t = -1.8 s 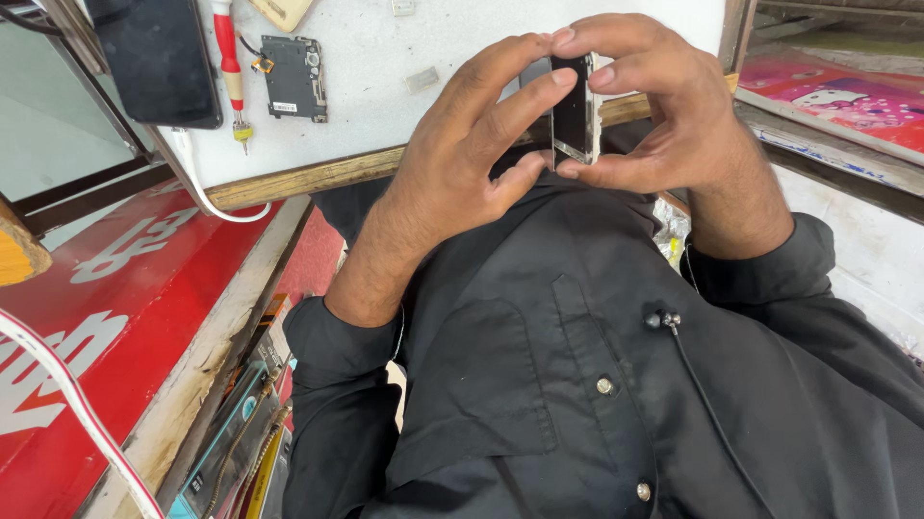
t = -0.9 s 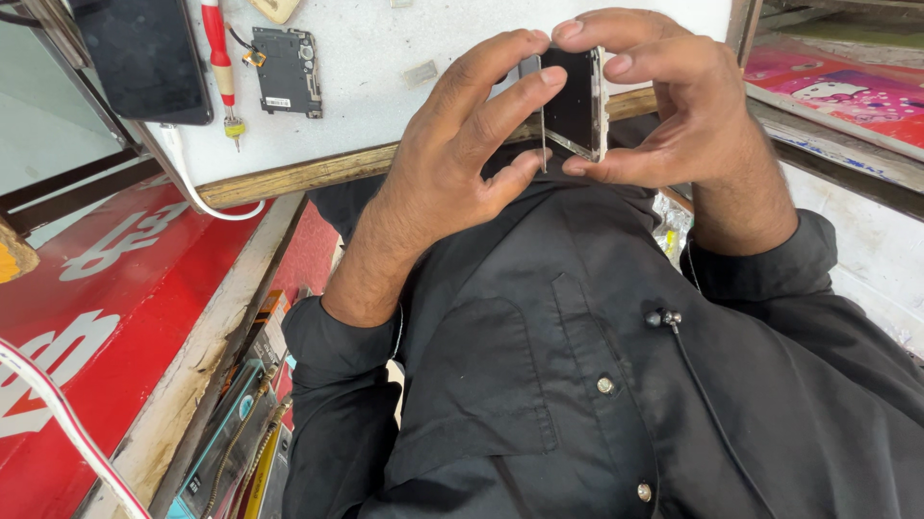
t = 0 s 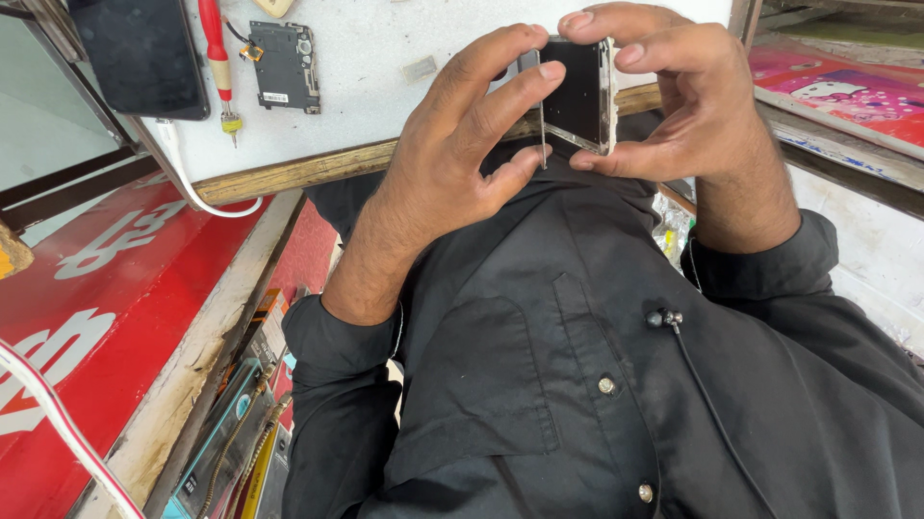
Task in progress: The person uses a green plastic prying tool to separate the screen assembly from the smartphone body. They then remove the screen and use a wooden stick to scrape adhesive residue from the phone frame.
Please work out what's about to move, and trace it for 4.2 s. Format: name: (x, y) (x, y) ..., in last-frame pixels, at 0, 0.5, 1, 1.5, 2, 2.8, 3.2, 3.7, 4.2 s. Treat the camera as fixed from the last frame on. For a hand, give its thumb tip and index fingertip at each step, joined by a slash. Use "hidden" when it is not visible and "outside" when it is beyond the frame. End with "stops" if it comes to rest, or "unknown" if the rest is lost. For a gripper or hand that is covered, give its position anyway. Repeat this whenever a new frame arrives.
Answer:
smartphone with loose black screen and white frame: (576, 95) (514, 77) (449, 66) (529, 53) (552, 81) (610, 35) (637, 49) (619, 49) (625, 57)
left hand: (547, 156)/(543, 88) (510, 136)/(490, 30) (469, 130)/(389, 7) (531, 82)/outside (477, 79)/(442, 50) (481, 77)/(490, 62) (552, 165)/(511, 59) (580, 173)/(557, 42) (590, 166)/(563, 64)
right hand: (583, 165)/(607, 62) (569, 91)/(568, 6) (541, 82)/(540, 63) (573, 109)/(547, 1) (634, 59)/(530, 22) (627, 91)/outside (702, 42)/outside (642, 68)/outside outside

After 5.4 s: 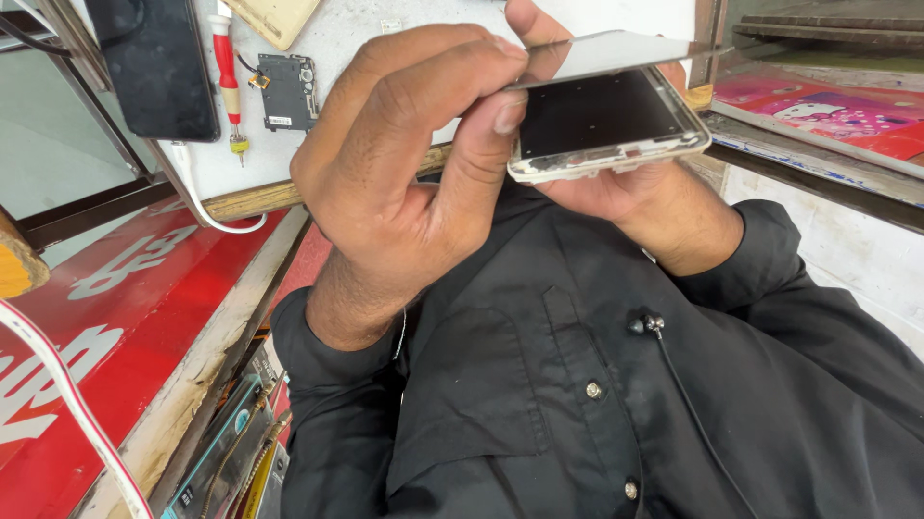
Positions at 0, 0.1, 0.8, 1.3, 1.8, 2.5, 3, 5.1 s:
smartphone with loose black screen and white frame: (606, 108) (615, 106) (585, 99) (610, 107) (629, 90) (612, 116) (600, 113) (555, 63)
left hand: (521, 86)/(505, 53) (526, 87)/(511, 54) (506, 102)/(491, 75) (503, 155)/(515, 162) (377, 116)/(375, 127) (444, 125)/(444, 142) (577, 197)/(558, 105) outside
right hand: (642, 56)/(528, 27) (654, 55)/(521, 28) (679, 57)/(564, 10) (661, 140)/(666, 2) (659, 144)/outside (623, 183)/outside (604, 179)/outside (569, 115)/(577, 29)

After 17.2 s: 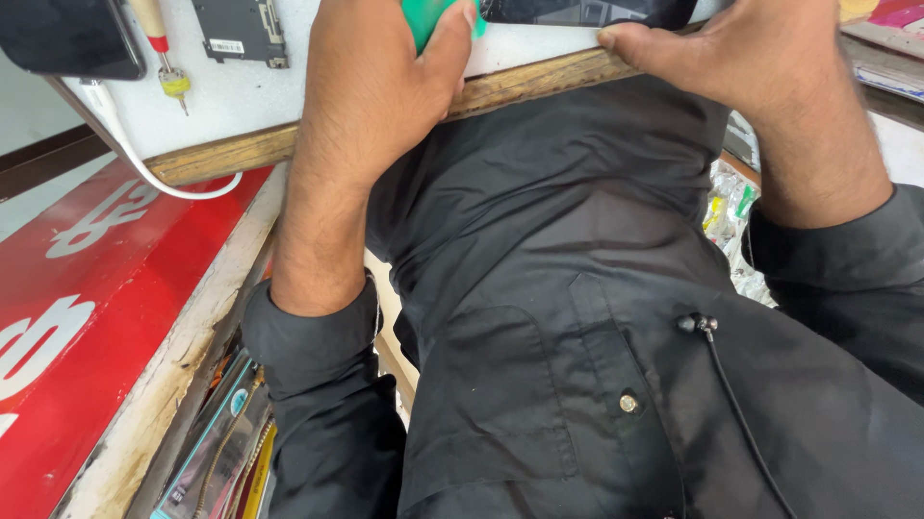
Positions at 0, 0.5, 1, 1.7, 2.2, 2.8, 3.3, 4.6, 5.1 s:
green plastic prying card: (436, 17) (435, 14) outside outside outside outside outside outside outside
left hand: (474, 1)/(446, 8) (462, 8)/(468, 28) outside/(451, 25) outside outside outside outside outside outside

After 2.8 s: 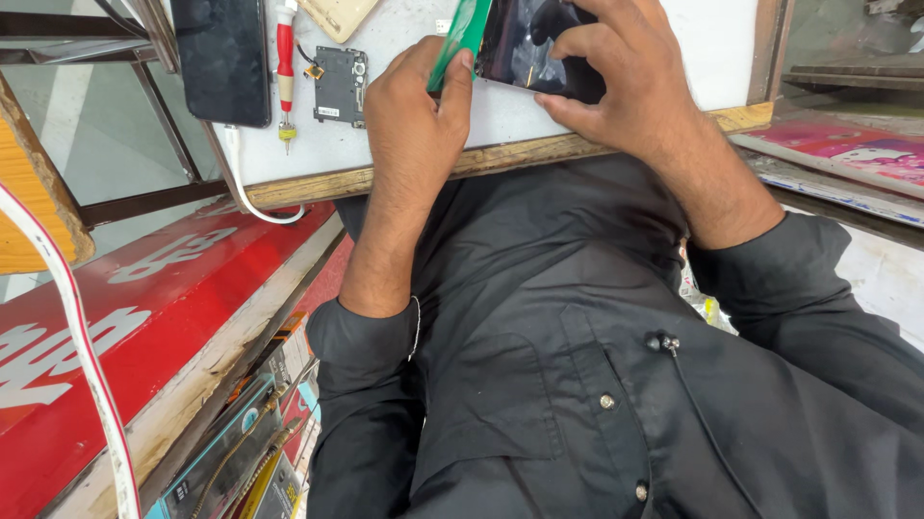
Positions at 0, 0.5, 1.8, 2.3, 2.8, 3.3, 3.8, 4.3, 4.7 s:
smartphone with loose black screen and white frame: (556, 46) (552, 45) (551, 54) (551, 55) (550, 54) (554, 57) (555, 58) (555, 63) (555, 68)
green plastic prying card: (462, 36) (448, 37) (437, 41) (436, 43) (436, 44) (447, 48) (348, 81) (402, 127) (449, 136)
left hand: (465, 53)/(455, 60) (460, 42)/(463, 55) (466, 39)/(462, 50) (465, 36)/(461, 47) (468, 36)/(463, 51) (476, 33)/(466, 45) (357, 130)/(334, 132) (382, 86)/(361, 88) (438, 89)/(432, 58)
right hand: (552, 97)/(569, 55) (549, 89)/(571, 50) (551, 95)/(572, 58) (553, 94)/(573, 57) (552, 96)/(572, 58) (557, 95)/(580, 58) (558, 100)/(576, 62) (563, 106)/(582, 70) (555, 111)/(574, 72)

